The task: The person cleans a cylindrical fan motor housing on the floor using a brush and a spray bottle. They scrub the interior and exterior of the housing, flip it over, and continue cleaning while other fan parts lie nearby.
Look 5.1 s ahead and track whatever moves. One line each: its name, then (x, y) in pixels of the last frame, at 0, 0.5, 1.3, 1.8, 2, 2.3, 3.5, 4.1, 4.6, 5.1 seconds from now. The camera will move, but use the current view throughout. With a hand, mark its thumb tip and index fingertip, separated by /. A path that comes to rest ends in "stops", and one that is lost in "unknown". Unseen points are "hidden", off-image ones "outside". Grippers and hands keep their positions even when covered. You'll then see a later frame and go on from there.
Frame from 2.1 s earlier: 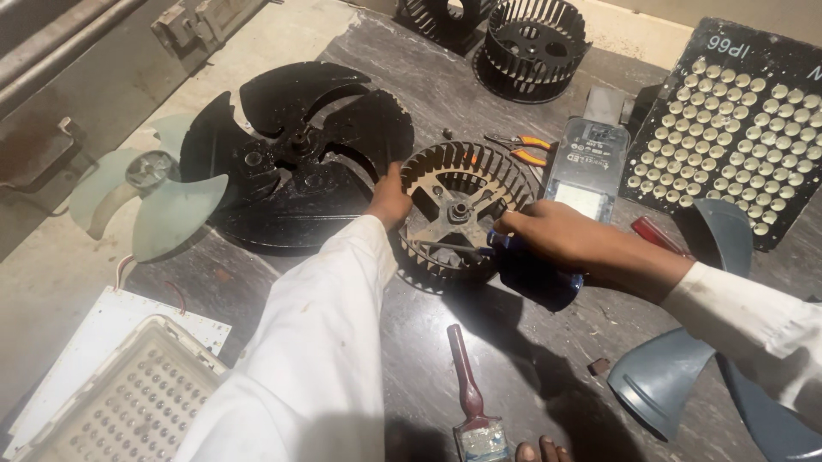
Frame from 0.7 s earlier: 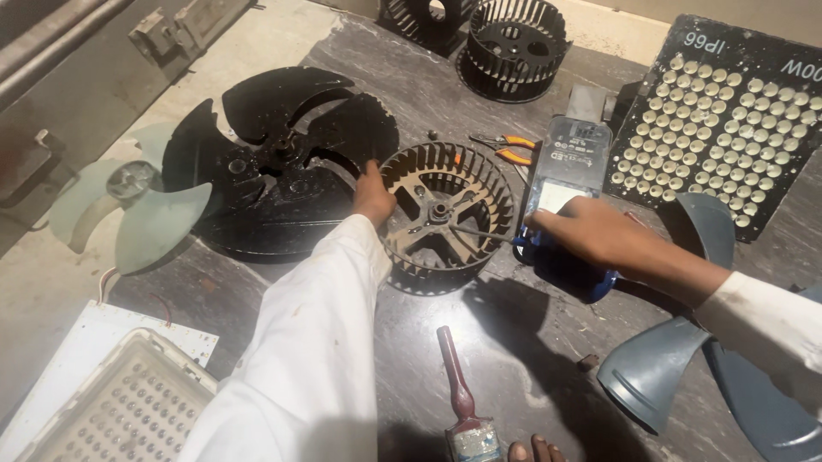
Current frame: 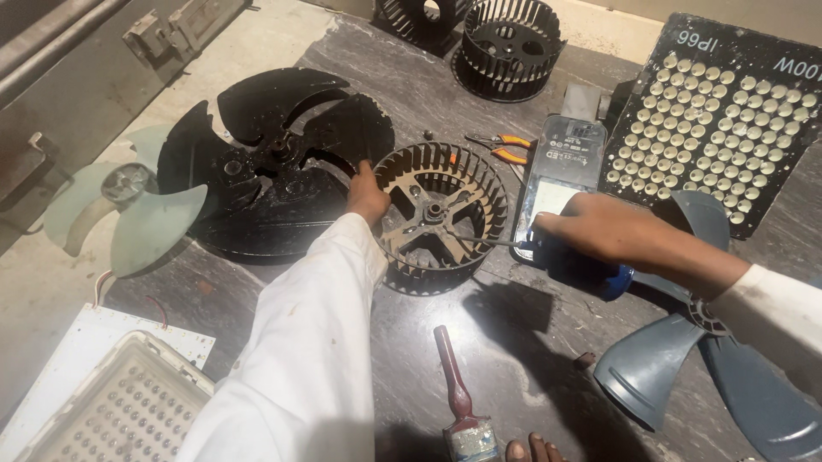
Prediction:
blue oil spray can with long spout: (583, 262) (592, 219) (551, 331) (539, 318) stops
paintbrush with maroon handle: (461, 412) (461, 412) (461, 412) (461, 412) (460, 407) (456, 374) (463, 144) (454, 148) (450, 144) (437, 173)
left hand: (382, 196)/(366, 161) (383, 197)/(367, 163) (380, 197)/(366, 159) (380, 201)/(371, 167) (379, 200)/(372, 169) (381, 196)/(372, 168) (381, 168)/(378, 182) (389, 164)/(383, 174) (386, 164)/(382, 176) (394, 165)/(389, 175)
right hand: (538, 215)/(575, 243) (593, 171)/(583, 204) (609, 342)/(591, 334) (502, 370)/(475, 349) (467, 387)/(437, 382) (450, 383)/(436, 342) (448, 159)/(449, 138) (444, 168)/(432, 152) (453, 158)/(438, 160) (444, 178)/(428, 180)

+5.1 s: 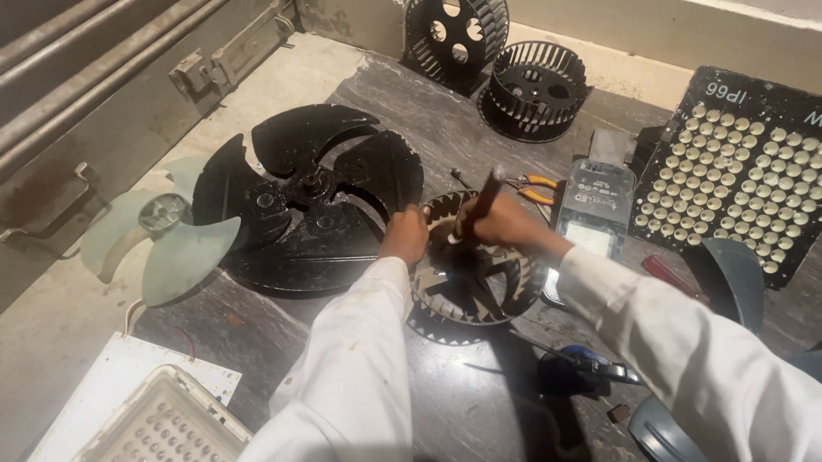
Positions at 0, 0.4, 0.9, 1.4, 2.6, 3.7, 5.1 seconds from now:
paintbrush with maroon handle: (473, 221) (488, 190) (489, 203) (493, 206) (501, 215) (503, 230) (498, 229)
right hand: (478, 225)/(463, 226) (475, 200)/(478, 188) (482, 209)/(473, 212) (483, 209)/(493, 202) (490, 203)/(487, 191) (501, 223)/(503, 210) (478, 234)/(472, 214)

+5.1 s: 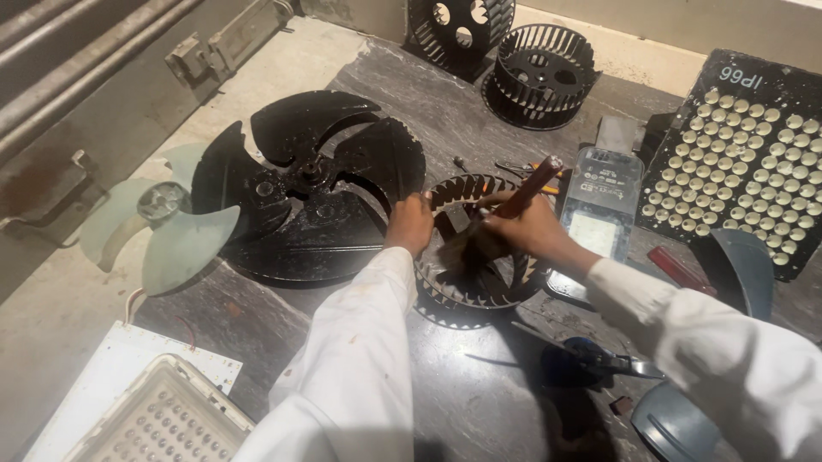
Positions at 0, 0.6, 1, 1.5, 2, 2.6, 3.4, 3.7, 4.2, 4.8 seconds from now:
paintbrush with maroon handle: (501, 218) (496, 234) (482, 241) (478, 233) (482, 228) (483, 239) (524, 217) (510, 235) (520, 235) (502, 225)
left hand: (427, 192)/(423, 206) (426, 189)/(425, 205) (427, 189)/(425, 205) (429, 191)/(426, 207) (431, 189)/(427, 201) (429, 189)/(424, 204) (429, 191)/(423, 206) (432, 192)/(425, 208) (434, 192)/(425, 206) (432, 214)/(424, 206)
right hand: (480, 223)/(474, 203) (491, 250)/(465, 230) (482, 262)/(463, 251) (468, 244)/(462, 235) (485, 249)/(483, 244) (479, 262)/(470, 247) (511, 227)/(515, 228) (507, 255)/(499, 243) (524, 265)/(519, 257) (488, 249)/(487, 248)

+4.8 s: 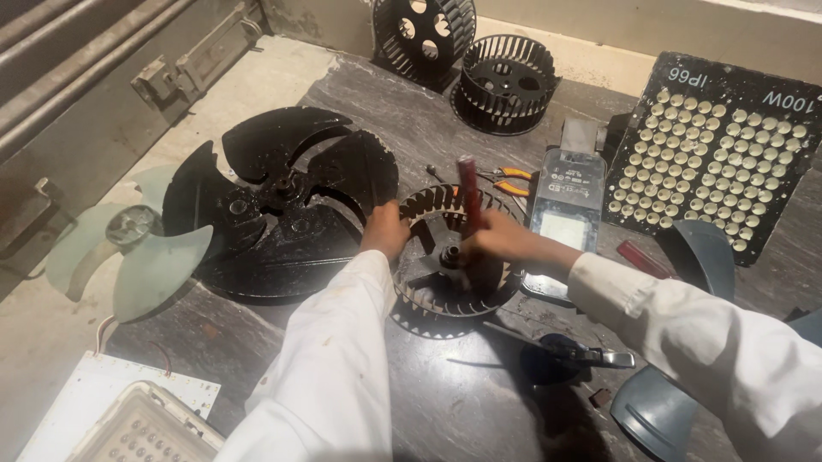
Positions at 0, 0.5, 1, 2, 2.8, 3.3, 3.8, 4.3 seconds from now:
paintbrush with maroon handle: (474, 227) (489, 223) (494, 226) (526, 200) (534, 235) (536, 243) (541, 230) (515, 207)
right hand: (462, 252)/(461, 251) (479, 233)/(478, 223) (484, 237)/(484, 228) (512, 194)/(515, 193) (528, 223)/(531, 234) (525, 232)/(525, 240) (536, 216)/(535, 220) (500, 207)/(497, 190)

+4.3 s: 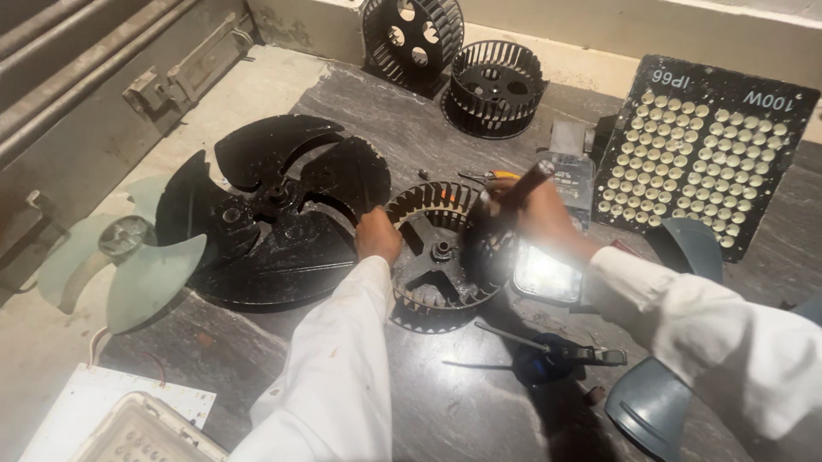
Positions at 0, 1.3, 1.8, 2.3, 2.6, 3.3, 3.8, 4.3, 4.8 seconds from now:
dusty cylindrical blower fan wheel: (443, 254) (437, 250) (441, 247) (442, 248) (441, 240) (460, 220) (469, 219) (476, 216) (477, 231)
paintbrush with maroon handle: (505, 209) (463, 201) (478, 206) (463, 214) (491, 213) (532, 179) (516, 193) (541, 181) (479, 218)
left hand: (388, 230)/(386, 221) (389, 229)/(383, 216) (387, 228)/(380, 215) (388, 228)/(381, 214) (386, 226)/(377, 215) (415, 192)/(404, 178) (424, 188)/(416, 177) (446, 190)/(436, 167) (436, 214)/(420, 186)
right hand: (490, 209)/(487, 193) (459, 215)/(457, 210) (471, 203)/(473, 201) (459, 227)/(468, 218) (488, 214)/(489, 206) (505, 171)/(514, 173) (507, 185)/(515, 183) (520, 179)/(521, 189) (474, 226)/(492, 218)

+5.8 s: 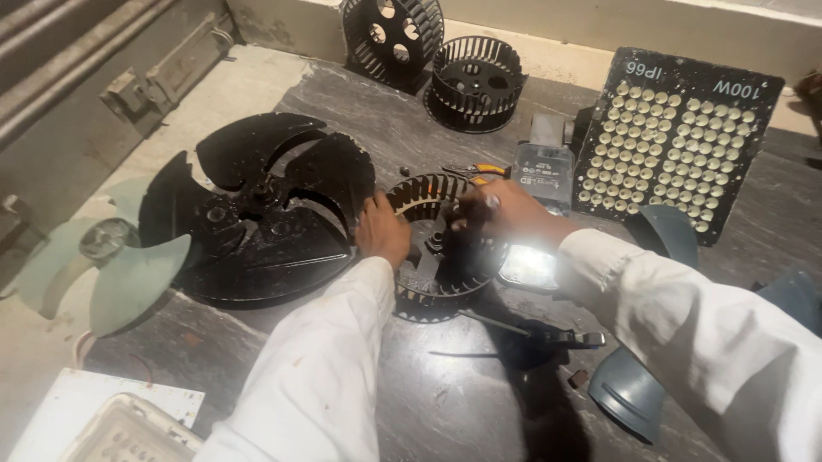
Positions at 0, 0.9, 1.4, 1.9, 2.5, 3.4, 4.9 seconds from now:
paintbrush with maroon handle: (473, 221) (487, 201) (476, 195) (445, 209) (460, 205) (469, 218) (492, 194)
left hand: (400, 219)/(377, 190) (394, 226)/(385, 204) (394, 231)/(376, 212) (395, 232)/(379, 218) (383, 215)/(384, 214) (385, 211)/(387, 218) (392, 211)/(384, 208)
right hand: (460, 230)/(455, 213) (469, 201)/(476, 197) (462, 198)/(475, 190) (436, 203)/(444, 201) (449, 195)/(462, 191) (465, 214)/(469, 212) (482, 196)/(487, 196)

